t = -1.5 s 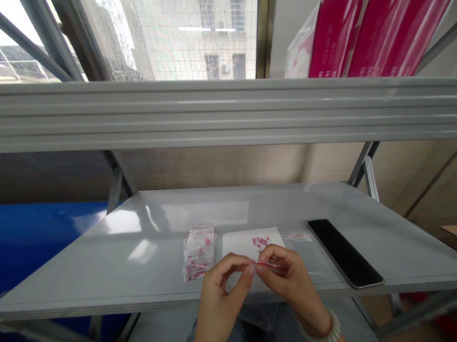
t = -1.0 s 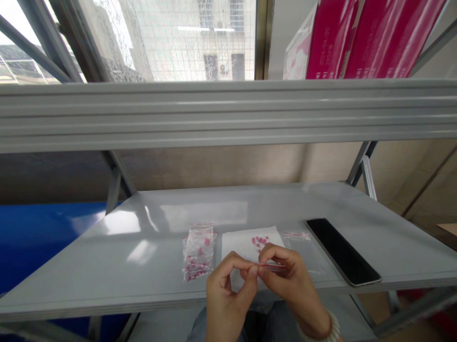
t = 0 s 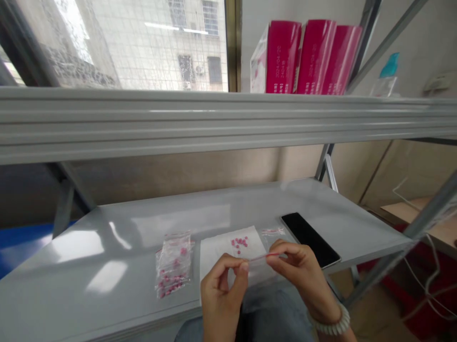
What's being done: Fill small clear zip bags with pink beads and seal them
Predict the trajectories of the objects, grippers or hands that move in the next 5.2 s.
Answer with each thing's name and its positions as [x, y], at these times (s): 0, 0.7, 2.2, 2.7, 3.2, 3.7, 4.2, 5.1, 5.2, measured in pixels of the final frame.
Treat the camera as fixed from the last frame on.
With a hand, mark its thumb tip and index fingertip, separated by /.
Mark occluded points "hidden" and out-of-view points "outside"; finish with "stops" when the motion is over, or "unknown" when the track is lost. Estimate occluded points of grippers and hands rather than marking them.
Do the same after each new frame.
small clear zip bag: [260, 276] [279, 249] stops
small clear zip bag: [175, 257] [175, 257] [171, 251] [208, 272] [218, 283] [224, 289] [229, 282] [227, 289] [226, 288]
left hand: [247, 261]/[246, 274] [254, 224]/[255, 213] [158, 258]/[162, 257] [194, 256]/[193, 254] [216, 271]/[210, 283] [228, 275]/[226, 309] [216, 292]/[210, 317] [240, 304]/[235, 264] [237, 300]/[234, 265]
right hand: [265, 259]/[268, 262] [285, 221]/[282, 218] [211, 250]/[206, 239] [223, 275]/[222, 282] [216, 289]/[226, 292] [221, 292]/[232, 298] [235, 285]/[246, 301] [241, 280]/[252, 297] [240, 277]/[251, 295]

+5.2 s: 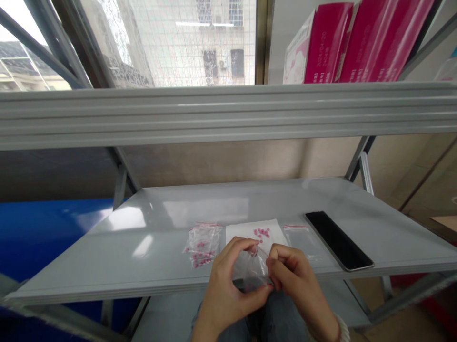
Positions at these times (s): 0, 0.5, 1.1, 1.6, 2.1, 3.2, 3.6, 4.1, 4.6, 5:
small clear zip bag: [253, 267] [252, 258] [248, 283] [264, 295] [265, 298] [240, 227] [245, 231] [248, 231] [250, 234] [260, 262]
left hand: [262, 279]/[261, 248] [258, 263]/[256, 239] [257, 266]/[264, 269] [260, 262]/[271, 267] [262, 268]/[271, 270] [244, 231]/[246, 218] [247, 241]/[251, 224] [248, 240]/[253, 226] [251, 233]/[249, 217] [270, 267]/[253, 238]
right hand: [266, 260]/[276, 277] [256, 259]/[246, 260] [268, 265]/[264, 283] [275, 260]/[269, 273] [274, 267]/[272, 282] [264, 246]/[254, 249] [263, 248]/[252, 247] [263, 250]/[253, 247] [266, 239]/[267, 225] [262, 249]/[263, 258]

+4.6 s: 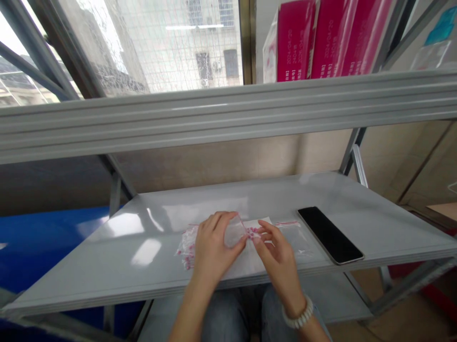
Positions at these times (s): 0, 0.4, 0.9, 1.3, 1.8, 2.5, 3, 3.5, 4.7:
small clear zip bag: [235, 234] [244, 262] [249, 275] [250, 278] [251, 275] [289, 247] [295, 235] [289, 240] [289, 240]
left hand: [241, 233]/[239, 217] [259, 266]/[243, 238] [242, 258]/[245, 264] [242, 260]/[245, 266] [244, 259]/[245, 265] [277, 227]/[278, 233] [275, 220]/[278, 220] [201, 220]/[202, 216] [197, 237]/[188, 226]
right hand: [255, 238]/[257, 223] [249, 248]/[252, 257] [247, 259]/[248, 262] [249, 260]/[249, 264] [253, 258]/[255, 263] [300, 231]/[302, 234] [299, 214]/[293, 216] [240, 230]/[224, 228] [224, 238]/[228, 241]

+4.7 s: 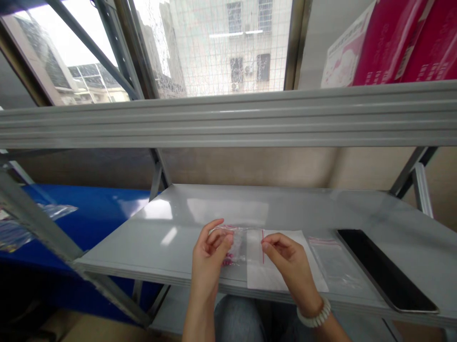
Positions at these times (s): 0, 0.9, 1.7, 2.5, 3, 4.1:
small clear zip bag: [243, 247] [263, 249] [278, 273] [271, 271] [268, 268] [271, 263]
left hand: [234, 235]/[223, 222] [270, 252]/[263, 261] [273, 273]/[268, 283] [278, 295]/[282, 251] [278, 280]/[280, 247] [281, 267]/[278, 242]
right hand: [261, 242]/[262, 247] [261, 257]/[263, 266] [273, 269]/[282, 285] [280, 271]/[289, 281] [275, 261]/[289, 277] [276, 258]/[268, 264]

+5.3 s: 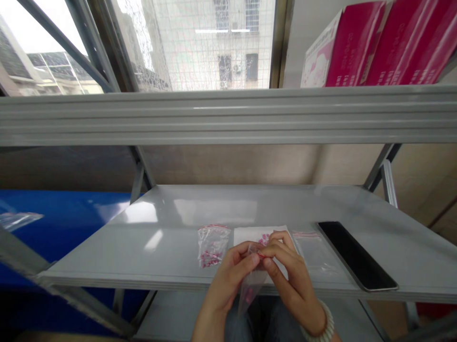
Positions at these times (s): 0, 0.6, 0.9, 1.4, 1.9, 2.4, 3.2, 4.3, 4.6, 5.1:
small clear zip bag: [251, 280] [266, 291] [262, 285] [247, 237] [253, 230] [253, 231] [258, 229] [275, 284] stops
left hand: [261, 256]/[269, 254] [268, 255]/[274, 259] [268, 254]/[275, 254] [253, 242]/[254, 224] [253, 240]/[261, 228] [253, 241]/[260, 229] [259, 237]/[267, 220] [265, 264]/[269, 272] [268, 266]/[273, 274] [267, 263]/[269, 270]
right hand: [266, 260]/[255, 266] [270, 253]/[260, 261] [271, 254]/[259, 261] [282, 245]/[271, 247] [264, 253]/[259, 260] [265, 254]/[258, 260] [274, 243]/[269, 240] [270, 269]/[270, 274] [272, 269]/[272, 275] [273, 266]/[274, 272]

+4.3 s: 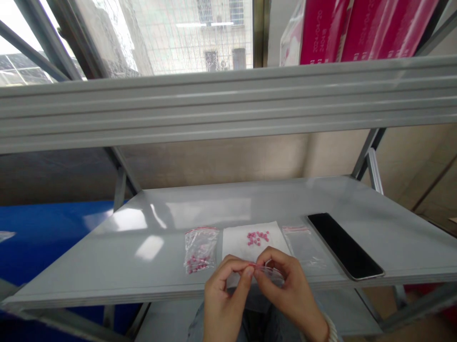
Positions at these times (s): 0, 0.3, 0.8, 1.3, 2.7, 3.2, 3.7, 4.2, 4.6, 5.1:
small clear zip bag: [260, 287] [260, 291] [260, 289] [259, 289] [307, 244] [305, 248] stops
small clear zip bag: [201, 249] [201, 249] [201, 249] [201, 249] [201, 249] [201, 249] [201, 244] [231, 251] [234, 262] [245, 274]
left hand: [252, 266]/[255, 274] [255, 268]/[260, 276] [252, 265]/[255, 271] [250, 266]/[251, 271] [285, 222]/[287, 226] [223, 216]/[220, 213] [194, 248]/[197, 249] [218, 244]/[215, 232] [218, 240]/[207, 228] [254, 262]/[243, 287]
right hand: [257, 270]/[257, 276] [259, 270]/[259, 276] [260, 267]/[261, 273] [261, 267]/[262, 272] [305, 219]/[303, 218] [256, 227]/[255, 240] [208, 270]/[201, 265] [245, 237]/[243, 242] [244, 268]/[253, 272] [234, 283]/[250, 289]

